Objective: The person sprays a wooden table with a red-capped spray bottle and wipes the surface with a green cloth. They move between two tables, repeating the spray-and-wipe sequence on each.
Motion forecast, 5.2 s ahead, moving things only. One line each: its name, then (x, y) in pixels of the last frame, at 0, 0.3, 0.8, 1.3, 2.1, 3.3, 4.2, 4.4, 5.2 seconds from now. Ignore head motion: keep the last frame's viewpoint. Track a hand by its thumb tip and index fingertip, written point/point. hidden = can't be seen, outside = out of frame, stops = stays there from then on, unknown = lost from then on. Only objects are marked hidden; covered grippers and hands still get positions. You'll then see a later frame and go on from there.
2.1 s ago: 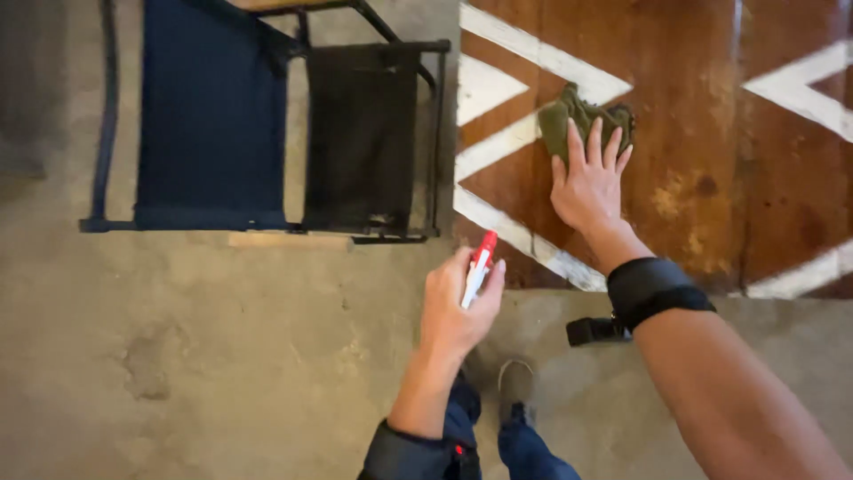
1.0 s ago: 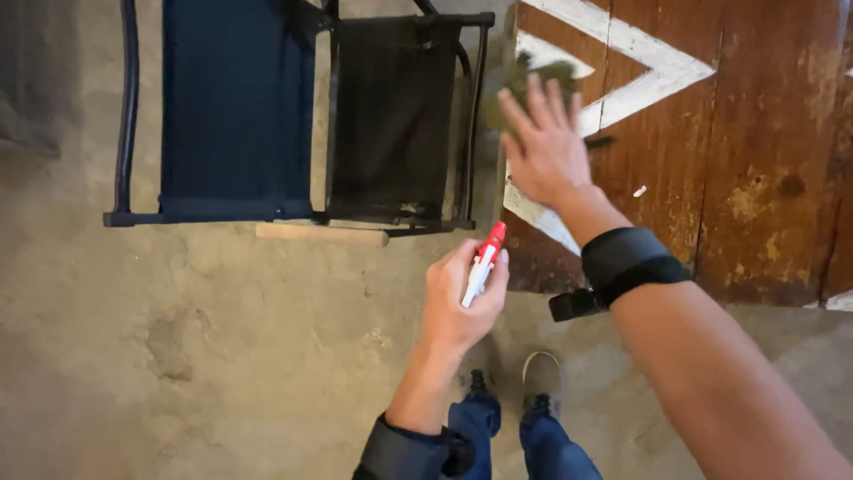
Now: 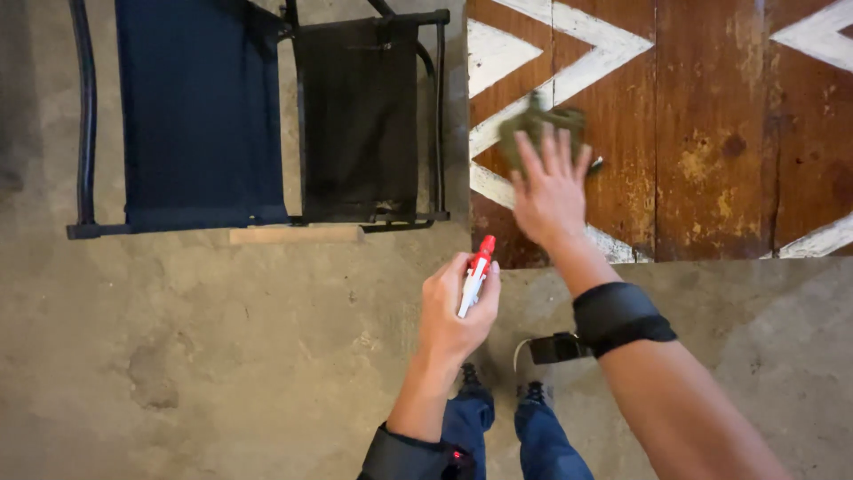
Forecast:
white spray bottle with red nozzle: (475, 280) (478, 284) (471, 295) (465, 297) (483, 465) hidden hidden hidden hidden
green cloth: (542, 136) (481, 188) (639, 181) (489, 211) (556, 314) hidden hidden hidden outside
left hand: (494, 267)/(483, 272) (495, 273)/(486, 274) (491, 279)/(482, 282) (485, 281)/(476, 284) (525, 450)/(509, 450) unknown
right hand: (513, 173)/(520, 130) (469, 225)/(454, 188) (619, 209)/(639, 176) (479, 253)/(477, 213) (551, 331)/(558, 281) unknown

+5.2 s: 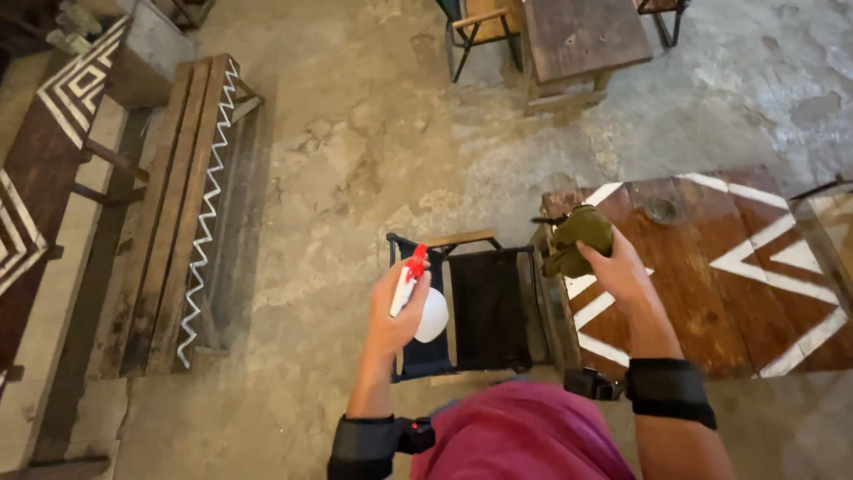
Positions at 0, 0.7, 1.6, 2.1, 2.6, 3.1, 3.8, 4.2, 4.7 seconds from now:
white spray bottle with red nozzle: (418, 296) (335, 245) (214, 230) (198, 188) (219, 151) (277, 63) outside outside outside
green cloth: (577, 240) (491, 228) (377, 231) (335, 227) (351, 206) (386, 123) (410, 56) (436, 52) (511, 71)
left hand: (426, 277)/(424, 267) (344, 229)/(344, 220) (224, 225)/(225, 216) (207, 188)/(211, 176) (227, 146)/(234, 139) (286, 59)/(292, 52) outside outside outside
right hand: (577, 240)/(582, 219) (490, 228)/(495, 218) (375, 225)/(395, 219) (332, 226)/(353, 222) (347, 205)/(361, 198) (384, 117)/(398, 116) (408, 52)/(424, 53) (434, 48)/(457, 53) (512, 67)/(523, 73)

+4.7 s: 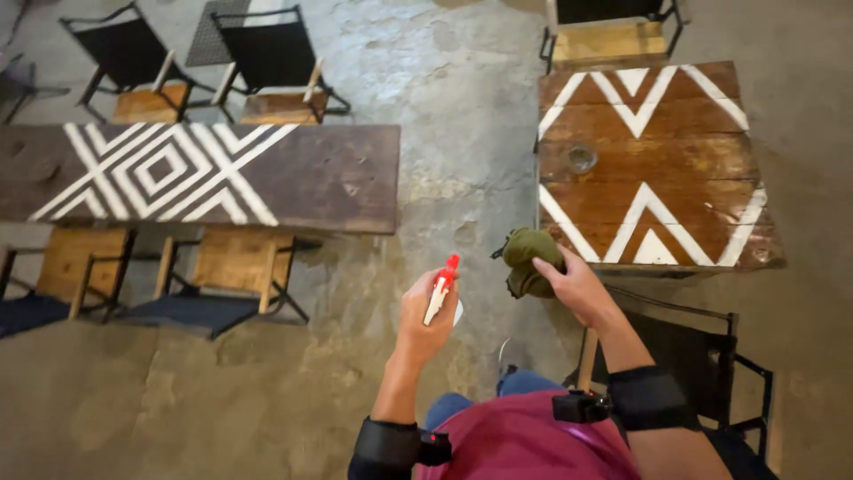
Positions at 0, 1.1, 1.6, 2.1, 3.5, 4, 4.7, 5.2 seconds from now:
white spray bottle with red nozzle: (441, 295) (540, 223) (571, 220) (559, 214) (542, 193) (530, 201) (540, 206) (542, 238)
green cloth: (530, 260) (588, 246) (618, 238) (645, 211) (571, 188) (552, 180) (622, 195) (558, 209)
left hand: (454, 286)/(453, 275) (553, 223)/(544, 221) (586, 220)/(572, 222) (576, 211)/(565, 213) (552, 189)/(548, 181) (540, 197)/(537, 189) (549, 200)/(546, 196) (553, 232)/(548, 230)
right hand: (536, 258)/(530, 247) (593, 245)/(598, 241) (620, 238)/(628, 235) (632, 218)/(659, 208) (557, 201)/(562, 182) (541, 197)/(537, 180) (606, 204)/(615, 191) (551, 227)/(547, 211)

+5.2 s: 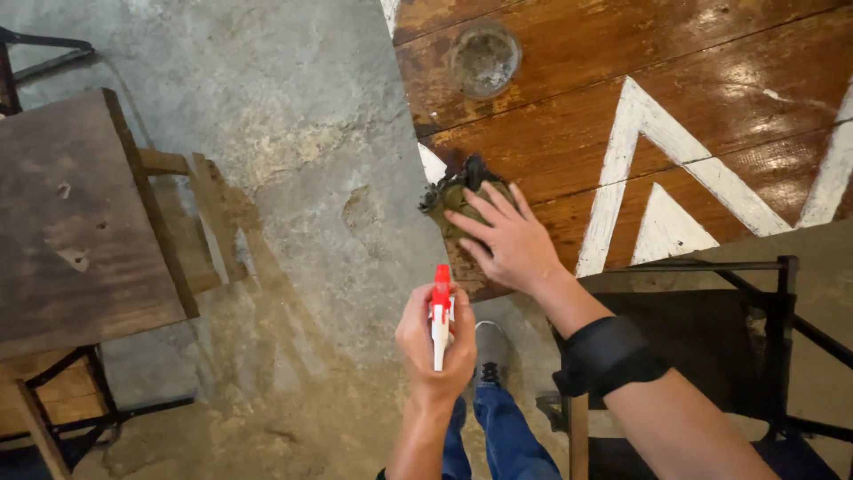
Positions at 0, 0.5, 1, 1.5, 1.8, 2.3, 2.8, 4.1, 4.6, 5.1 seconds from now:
white spray bottle with red nozzle: (441, 317) (463, 329) (460, 338) (496, 339) (520, 333) (469, 350) (441, 375) (396, 190) (445, 138) (490, 100)
green cloth: (467, 200) (646, 146) (479, 214) (508, 214) (620, 175) (574, 219) (463, 269) (448, 145) (441, 140) (441, 140)
round glass ashtray: (484, 59) (484, 59) (484, 59) (484, 59) (484, 59) (484, 59) (484, 59) (484, 59) (484, 59) (535, 72)
left hand: (461, 294)/(450, 289) (483, 307)/(475, 301) (478, 322)/(470, 321) (516, 326)/(510, 321) (540, 322)/(533, 314) (487, 336)/(479, 332) (458, 360)/(451, 355) (411, 171)/(406, 169) (464, 124)/(455, 123) (515, 85)/(501, 90)
right hand: (463, 244)/(446, 212) (629, 175)/(650, 154) (474, 253)/(469, 217) (514, 253)/(503, 219) (611, 221)/(615, 182) (557, 261)/(563, 225) (464, 307)/(446, 276) (439, 165)/(454, 118) (439, 100)/(523, 20) (495, 100)/(572, 40)

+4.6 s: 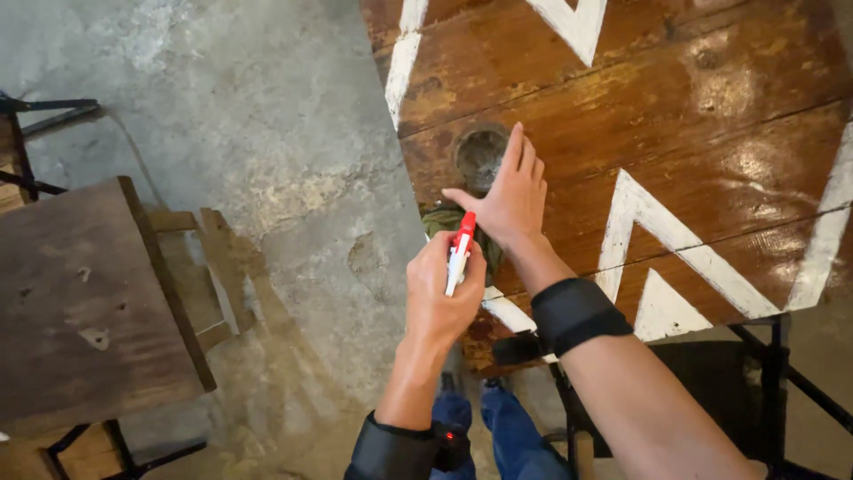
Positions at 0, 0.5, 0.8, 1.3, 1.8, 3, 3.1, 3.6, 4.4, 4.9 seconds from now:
white spray bottle with red nozzle: (458, 257) (502, 244) (572, 234) (536, 252) (437, 259) (399, 182) (399, 165) (393, 150) (381, 71) (384, 56)
green cloth: (446, 227) (446, 227) (446, 227) (446, 227) (464, 230) (485, 141) (484, 145) (485, 144) (482, 92) (480, 95)
round glass ashtray: (484, 156) (538, 170) (634, 160) (675, 131) stops
left hand: (476, 246)/(467, 242) (524, 232)/(512, 234) (603, 218)/(589, 208) (566, 235)/(556, 232) (456, 237)/(444, 230) (417, 168)/(407, 166) (416, 154)/(406, 153) (409, 135)/(400, 135) (403, 57)/(388, 56) (409, 37)/(391, 48)
right hand: (447, 194)/(525, 125) (501, 193)/(572, 143) (593, 174)/(684, 137) (608, 152)/(729, 115) (457, 287)/(455, 231) (472, 168)/(490, 117) (470, 169)/(492, 118) (472, 173)/(494, 121) (462, 113)/(491, 67) (459, 115)/(493, 70)

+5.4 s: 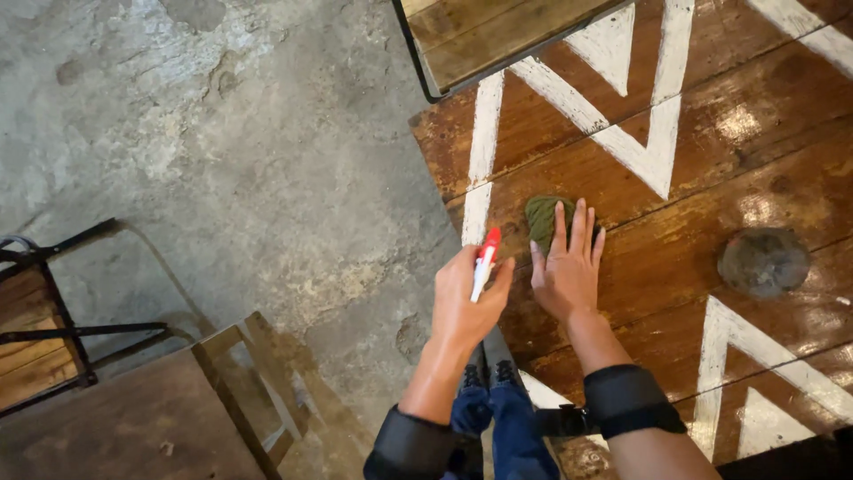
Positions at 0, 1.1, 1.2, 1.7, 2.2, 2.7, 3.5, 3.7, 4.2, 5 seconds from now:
white spray bottle with red nozzle: (484, 268) (411, 187) (409, 192) (390, 157) (455, 165) (440, 188) (474, 126) (462, 150) (441, 198) (483, 266)
green cloth: (549, 221) (456, 115) (448, 118) (509, 98) (525, 91) (483, 99) (580, 36) (606, 29) (442, 128) (573, 123)
left hand: (509, 260)/(488, 262) (421, 175)/(395, 160) (441, 185)/(399, 169) (414, 154)/(367, 113) (481, 169)/(436, 129) (475, 195)/(422, 158) (492, 131)/(466, 99) (479, 150)/(454, 120) (461, 195)/(434, 174) (501, 254)/(487, 242)
right hand: (532, 246)/(563, 203) (446, 140)/(445, 89) (439, 158)/(429, 109) (494, 129)/(504, 82) (506, 121)/(531, 72) (471, 128)/(481, 78) (561, 62)/(584, 28) (582, 53)/(612, 14) (434, 175)/(423, 130) (567, 158)/(580, 119)

